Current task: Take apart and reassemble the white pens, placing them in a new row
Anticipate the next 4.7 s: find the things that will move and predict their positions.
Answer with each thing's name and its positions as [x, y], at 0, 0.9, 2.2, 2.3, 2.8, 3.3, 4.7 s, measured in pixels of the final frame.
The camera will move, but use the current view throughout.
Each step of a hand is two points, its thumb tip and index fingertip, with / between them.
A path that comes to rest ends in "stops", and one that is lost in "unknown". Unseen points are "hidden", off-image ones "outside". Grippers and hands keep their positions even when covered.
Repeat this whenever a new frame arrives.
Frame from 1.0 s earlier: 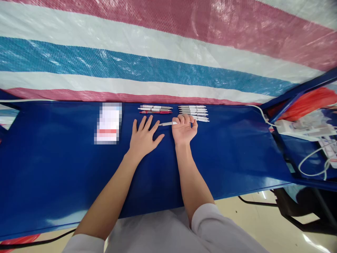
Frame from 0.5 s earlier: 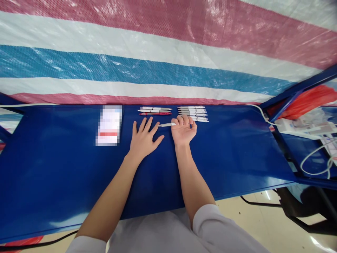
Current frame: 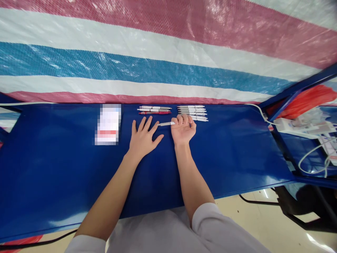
white pen with grey grip: [174, 123] [174, 123] [174, 124] [175, 124] [173, 125] [175, 127] [183, 127]
right hand: [191, 119]/[191, 124] [193, 119]/[191, 124] [194, 118]/[190, 124] [195, 118]/[191, 124] [198, 118]/[189, 126] [202, 118]/[191, 128] [184, 128]/[179, 126]

